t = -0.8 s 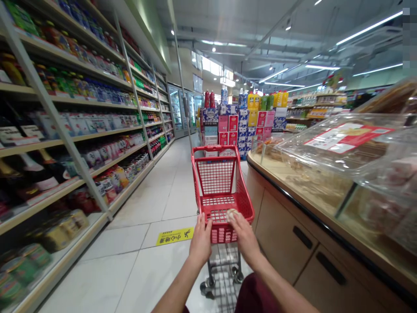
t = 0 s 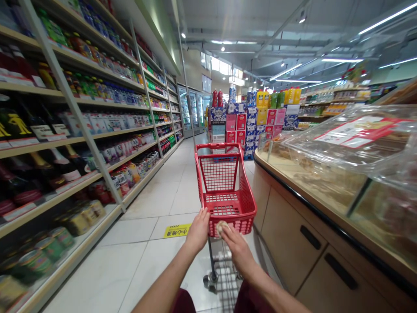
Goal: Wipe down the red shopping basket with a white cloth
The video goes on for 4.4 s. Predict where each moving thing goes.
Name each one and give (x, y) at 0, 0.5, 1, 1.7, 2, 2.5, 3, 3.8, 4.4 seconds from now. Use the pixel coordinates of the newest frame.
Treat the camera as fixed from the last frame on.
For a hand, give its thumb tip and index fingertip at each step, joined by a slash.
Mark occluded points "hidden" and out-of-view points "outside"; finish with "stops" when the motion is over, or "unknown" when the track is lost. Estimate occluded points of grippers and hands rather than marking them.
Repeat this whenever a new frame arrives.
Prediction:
crumpled white cloth: (222, 227) (230, 222) (245, 241) (247, 234) (246, 215) (229, 215) (224, 215) (234, 211) (237, 214)
left hand: (201, 227)/(209, 214) (207, 231)/(214, 214) (216, 236)/(222, 216) (216, 240)/(223, 218) (215, 239)/(221, 218) (201, 233)/(204, 215) (203, 239)/(208, 217) (208, 240)/(213, 217) (213, 242)/(213, 218)
right hand: (230, 242)/(219, 234) (240, 240)/(229, 230) (254, 242)/(243, 232) (258, 239)/(246, 229) (256, 236)/(247, 221) (235, 223)/(227, 213) (235, 226)/(227, 216) (235, 226)/(227, 216) (238, 224)/(230, 213)

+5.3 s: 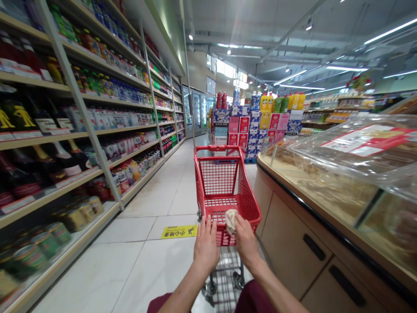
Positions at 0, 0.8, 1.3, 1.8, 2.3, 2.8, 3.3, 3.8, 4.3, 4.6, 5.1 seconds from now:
crumpled white cloth: (231, 220) (220, 217) (233, 218) (251, 218) (251, 218) (231, 222) (238, 222) (223, 222) (245, 204) (243, 211) (243, 218)
left hand: (212, 245)/(214, 221) (210, 242)/(214, 220) (211, 242)/(214, 221) (212, 241)/(214, 221) (212, 243)/(216, 222) (214, 240)/(216, 221) (214, 240)/(217, 220) (213, 241)/(215, 221) (202, 241)/(206, 222) stops
right hand: (243, 229)/(234, 216) (230, 226)/(223, 218) (243, 228)/(234, 219) (250, 229)/(243, 218) (255, 232)/(247, 221) (246, 233)/(238, 224) (253, 234)/(243, 225) (229, 231)/(221, 225) (249, 210)/(241, 208) (250, 222)/(242, 218) (254, 230)/(243, 224)

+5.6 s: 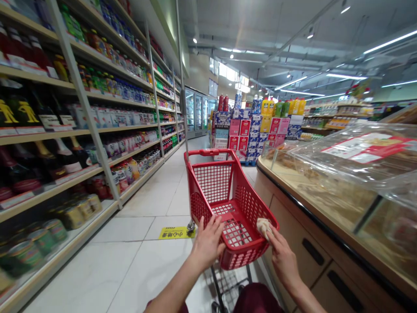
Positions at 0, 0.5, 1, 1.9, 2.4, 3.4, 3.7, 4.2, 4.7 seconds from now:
small red shopping cart: (225, 207) (224, 205) (211, 210) (205, 209) (211, 207) (216, 205) stops
crumpled white cloth: (263, 227) (270, 219) (266, 227) (241, 214) (245, 214) (265, 211) (255, 207) (264, 209) (244, 207)
left hand: (227, 245)/(228, 229) (246, 240)/(242, 230) (223, 221)/(220, 219) (213, 227)/(214, 210) (212, 226)/(213, 207) (209, 225)/(210, 205) (204, 223)/(205, 203) (203, 223)/(206, 203) (206, 224)/(209, 204)
right hand: (275, 244)/(263, 229) (279, 235)/(268, 222) (273, 237)/(262, 224) (255, 232)/(245, 216) (259, 230)/(249, 216) (265, 226)/(256, 210) (258, 222)/(247, 208) (264, 224)/(254, 210) (256, 222)/(245, 209)

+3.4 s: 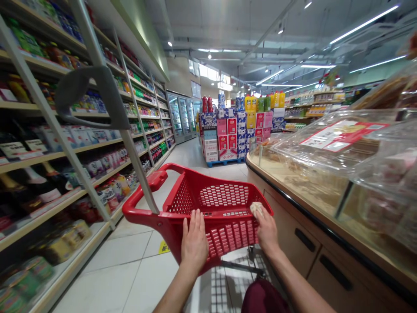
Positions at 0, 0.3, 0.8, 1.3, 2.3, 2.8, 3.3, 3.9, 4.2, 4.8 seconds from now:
crumpled white cloth: (257, 210) (247, 208) (256, 208) (237, 210) (239, 207) (262, 205) (237, 207) (233, 206) (206, 208) (188, 206)
left hand: (203, 235)/(202, 214) (198, 234)/(197, 213) (197, 235)/(198, 213) (199, 235)/(201, 214) (204, 232)/(206, 212) (195, 228)/(195, 209) (197, 229)/(197, 210) (186, 228)/(186, 208) (180, 227)/(182, 208) (153, 226)/(159, 205)
right hand: (259, 225)/(248, 210) (251, 222)/(239, 210) (258, 223)/(247, 210) (250, 223)/(238, 211) (250, 220)/(239, 210) (261, 219)/(250, 207) (245, 219)/(235, 208) (242, 218)/(231, 209) (223, 221)/(210, 210) (194, 218)/(183, 213)

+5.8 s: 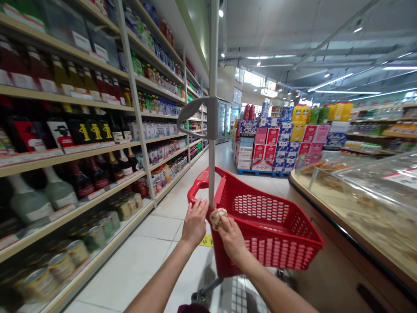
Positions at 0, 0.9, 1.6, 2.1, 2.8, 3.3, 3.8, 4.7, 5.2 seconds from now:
small red shopping cart: (254, 223) (253, 222) (248, 218) (246, 216) (247, 217) (247, 217) (250, 219) stops
crumpled white cloth: (218, 217) (241, 218) (293, 228) (288, 231) (289, 232) (278, 229) (302, 234) (289, 227) (256, 217)
left hand: (199, 220)/(208, 203) (222, 224)/(228, 209) (239, 232)/(243, 217) (238, 231)/(240, 215) (239, 235)/(240, 215) (238, 235)/(240, 216) (239, 233)/(242, 216) (231, 230)/(234, 213) (203, 209)/(203, 197)
right hand: (219, 230)/(213, 227) (254, 224)/(247, 219) (299, 240)/(294, 230) (305, 242)/(293, 234) (300, 246)/(289, 231) (292, 243)/(283, 229) (297, 238)/(289, 228) (290, 232)/(282, 224) unknown

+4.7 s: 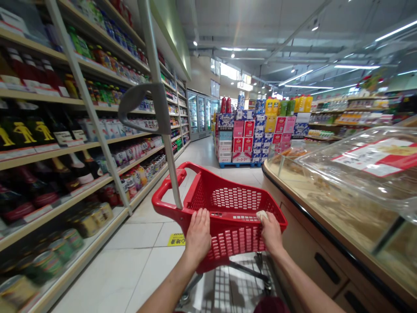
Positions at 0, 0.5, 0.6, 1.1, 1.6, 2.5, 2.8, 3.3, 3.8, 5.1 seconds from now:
small red shopping cart: (224, 215) (224, 214) (224, 214) (221, 216) (216, 211) (214, 208) (215, 208) (222, 204) (219, 208) (210, 207)
crumpled white cloth: (262, 217) (231, 212) (224, 211) (201, 206) (196, 206) (243, 205) (228, 210) (239, 192) (255, 193) (224, 201)
left hand: (205, 231)/(208, 212) (172, 214)/(172, 201) (174, 212)/(174, 201) (184, 217)/(181, 209) (195, 221)/(196, 216) (202, 198)/(201, 190) (206, 204)/(205, 194) (212, 209)/(212, 198) (205, 209)/(207, 199) (217, 201)/(222, 196)

